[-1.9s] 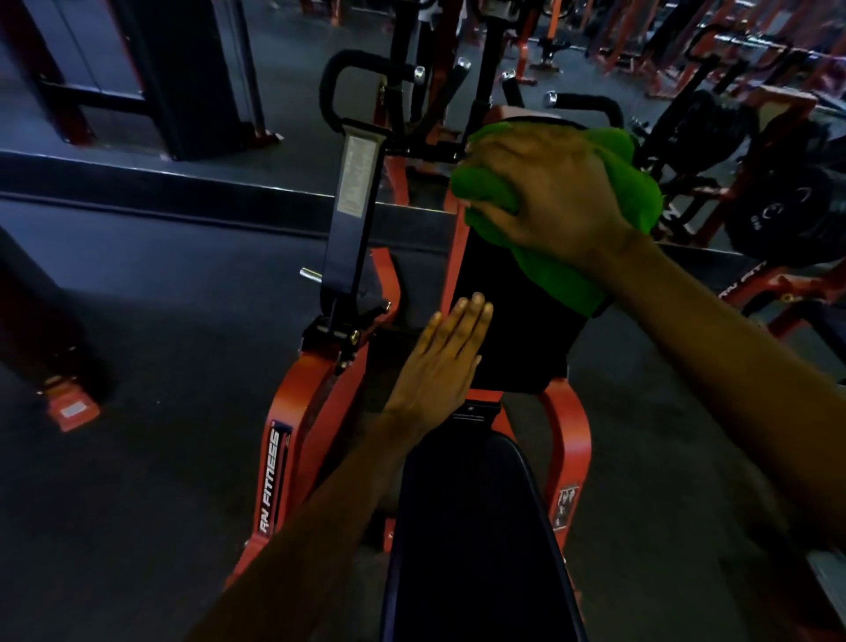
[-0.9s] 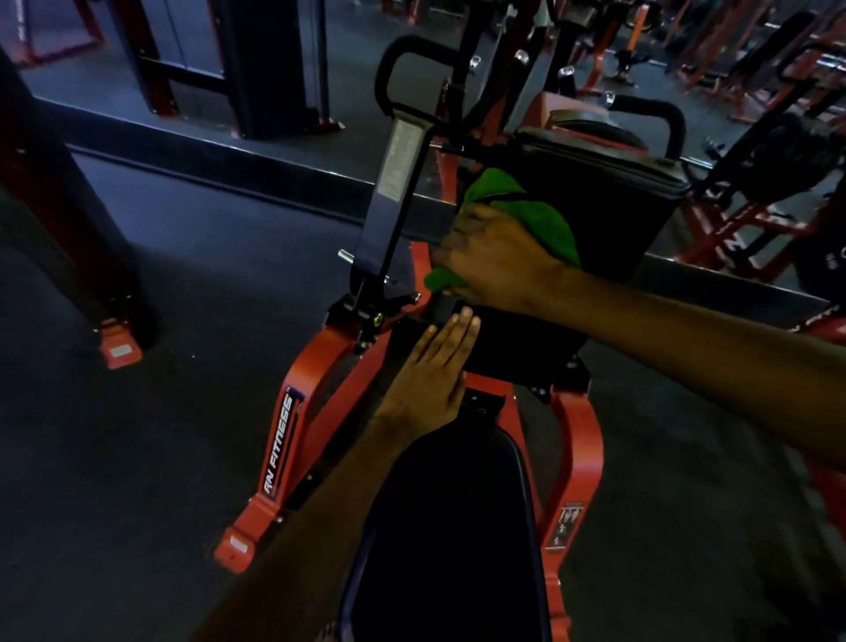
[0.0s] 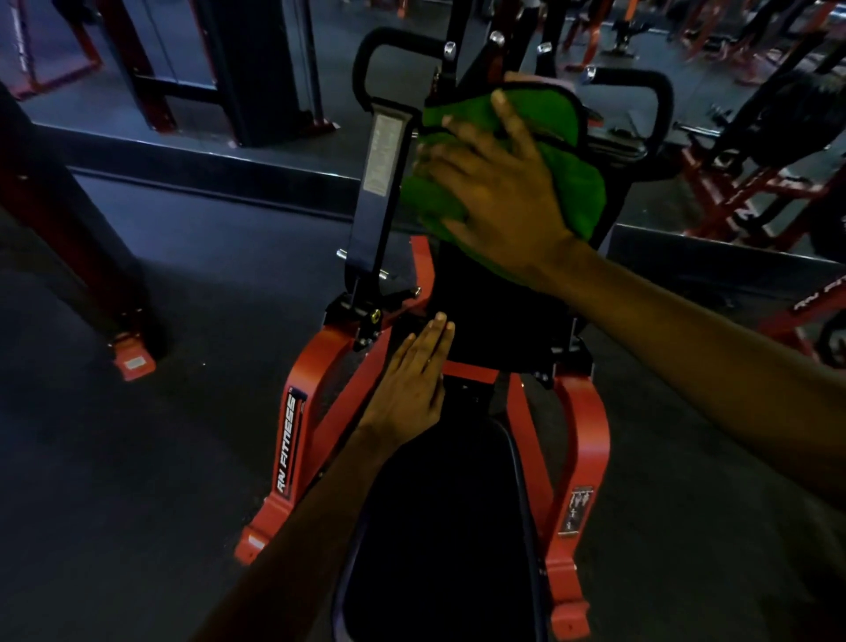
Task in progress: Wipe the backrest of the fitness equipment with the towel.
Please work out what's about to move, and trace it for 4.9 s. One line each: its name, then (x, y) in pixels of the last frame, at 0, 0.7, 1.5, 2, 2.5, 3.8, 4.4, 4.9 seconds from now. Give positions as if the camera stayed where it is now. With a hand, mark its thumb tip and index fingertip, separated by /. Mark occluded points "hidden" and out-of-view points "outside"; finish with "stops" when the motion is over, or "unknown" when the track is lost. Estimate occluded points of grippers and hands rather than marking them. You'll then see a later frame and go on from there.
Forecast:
green towel: (509, 179) (549, 311) (565, 288) (523, 369) (461, 371) (510, 379) (544, 337) (557, 334)
left hand: (436, 376)/(444, 323) (436, 333)/(448, 282) (494, 266)/(523, 205) (497, 261)/(525, 201) (495, 262)/(523, 204) (497, 273)/(522, 214) (526, 281)/(558, 229) (551, 268)/(589, 221)
right hand: (440, 206)/(437, 156) (506, 314)/(515, 268) (550, 263)/(584, 226) (532, 356)/(560, 334) (425, 371)/(427, 325) (529, 357)/(561, 341) (565, 308)/(588, 285) (568, 298)/(583, 275)

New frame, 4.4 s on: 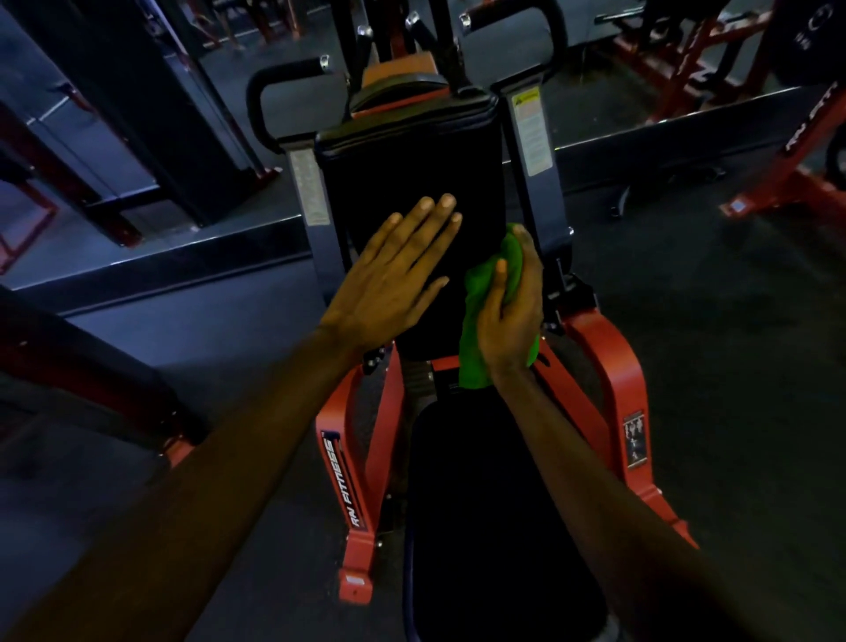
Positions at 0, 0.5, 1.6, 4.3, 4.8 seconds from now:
green towel: (496, 307) (506, 300) (510, 296) hidden (394, 281)
left hand: (448, 266)/(452, 207) (467, 244)/(478, 186) (459, 242)/(467, 182) unknown

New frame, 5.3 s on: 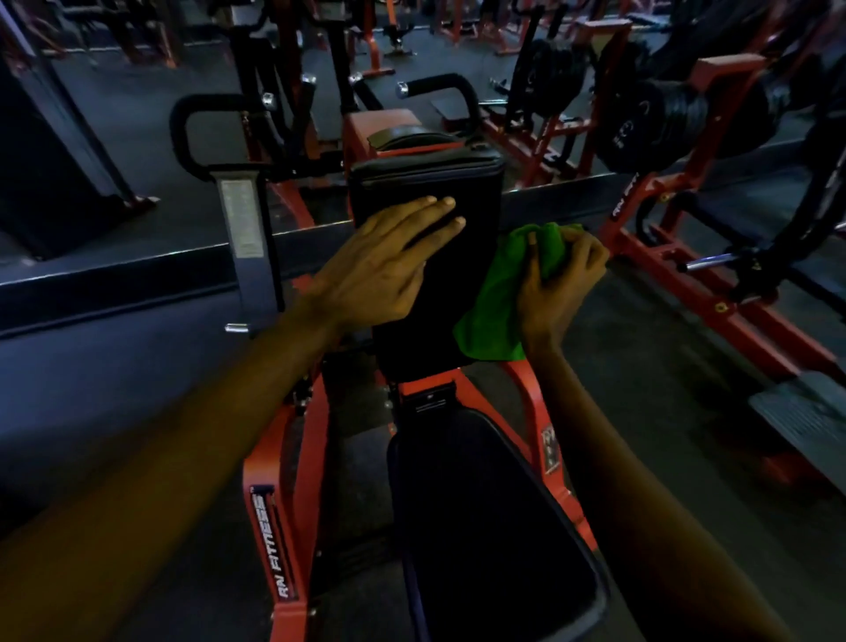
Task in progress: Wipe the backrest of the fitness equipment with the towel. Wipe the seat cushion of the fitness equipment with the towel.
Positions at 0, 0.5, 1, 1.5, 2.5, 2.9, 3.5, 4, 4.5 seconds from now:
green towel: (512, 294) (708, 318) outside outside outside outside outside outside outside
left hand: (414, 254)/(448, 212) (666, 242)/(683, 227) outside outside outside outside outside outside outside
right hand: (535, 244)/(552, 242) (752, 273)/(768, 265) outside outside outside outside outside outside outside

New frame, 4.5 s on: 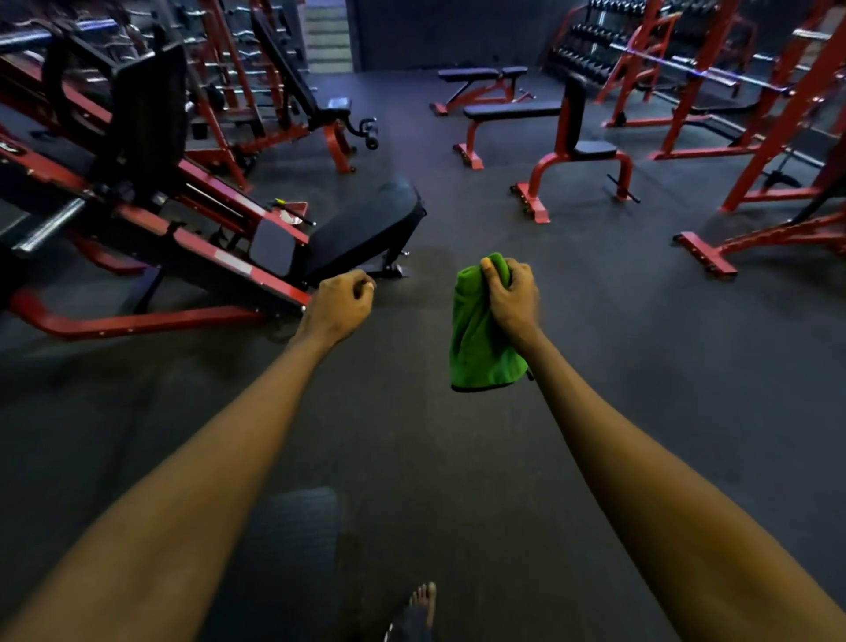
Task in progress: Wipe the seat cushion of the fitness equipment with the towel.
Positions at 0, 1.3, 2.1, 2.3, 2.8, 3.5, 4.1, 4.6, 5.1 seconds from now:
green towel: (486, 326) (455, 138) (433, 119) (424, 119) (402, 125) (380, 140) (397, 176) (400, 198) (390, 214)
left hand: (368, 284)/(373, 286) (404, 136)/(404, 139) (392, 125)/(393, 130) (389, 125)/(389, 129) (375, 132)/(376, 136) (366, 154)/(367, 158) (400, 195)/(397, 200) (408, 209)/(403, 216) (408, 209)/(403, 216)
right hand: (482, 260)/(485, 276) (449, 109)/(452, 119) (424, 99)/(427, 106) (414, 100)/(418, 108) (388, 114)/(393, 119) (363, 137)/(369, 137) (392, 180)/(390, 184) (408, 202)/(394, 209) (393, 219)/(383, 224)

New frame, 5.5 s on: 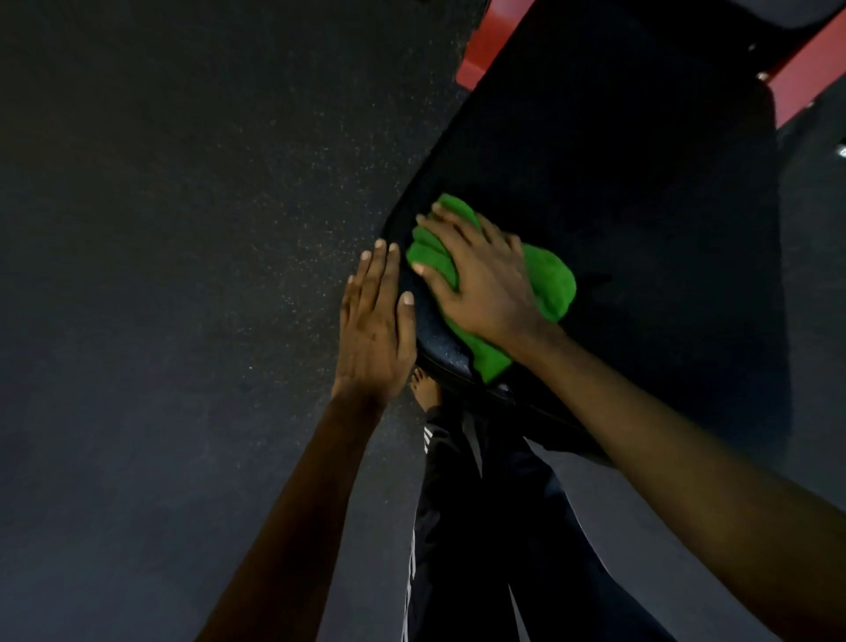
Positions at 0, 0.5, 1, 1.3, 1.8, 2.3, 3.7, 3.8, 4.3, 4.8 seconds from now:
green towel: (488, 285) (476, 281) (478, 326) (470, 293) (470, 328) (492, 229) (498, 192) (510, 243) (505, 162) (535, 216)
left hand: (400, 294)/(387, 251) (395, 297)/(373, 254) (366, 286)/(374, 254) (380, 292)/(374, 255) (372, 287)/(377, 254) (412, 291)/(389, 246) (422, 253)/(412, 216) (422, 254)/(414, 216) stops
right hand: (423, 263)/(429, 216) (410, 266)/(414, 223) (409, 311)/(412, 267) (401, 272)/(405, 230) (403, 322)/(395, 278) (427, 194)/(443, 171) (454, 183)/(469, 152) (461, 224)/(474, 187) (459, 146)/(478, 121) (491, 190)/(506, 159)

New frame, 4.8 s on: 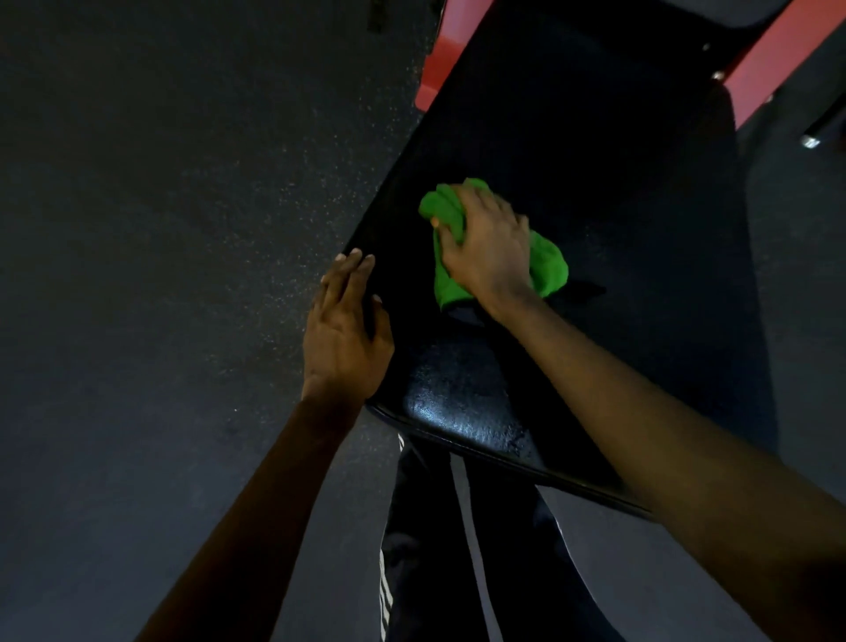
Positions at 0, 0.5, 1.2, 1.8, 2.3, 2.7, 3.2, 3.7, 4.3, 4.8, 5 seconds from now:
green towel: (489, 248) (485, 291) (471, 261) (456, 233) (443, 236) (440, 169) (465, 164) (483, 250) (502, 320) (490, 328) (494, 317)
left hand: (371, 296)/(366, 260) (376, 298)/(367, 260) (380, 266)/(372, 228) (379, 267)/(372, 232) (379, 263)/(372, 232) (381, 263)/(371, 229) (384, 261)/(372, 231) (378, 262)/(373, 230) (377, 264)/(373, 232) (371, 299)/(355, 258) (369, 295)/(357, 259)
right hand: (440, 225)/(453, 192) (433, 256)/(450, 223) (419, 237)/(437, 202) (403, 216)/(420, 186) (392, 225)/(399, 189) (389, 159)/(403, 134) (420, 150)/(434, 125) (435, 226)/(444, 191) (446, 307)/(452, 265) (434, 329)/(435, 283) (439, 309)/(439, 266)

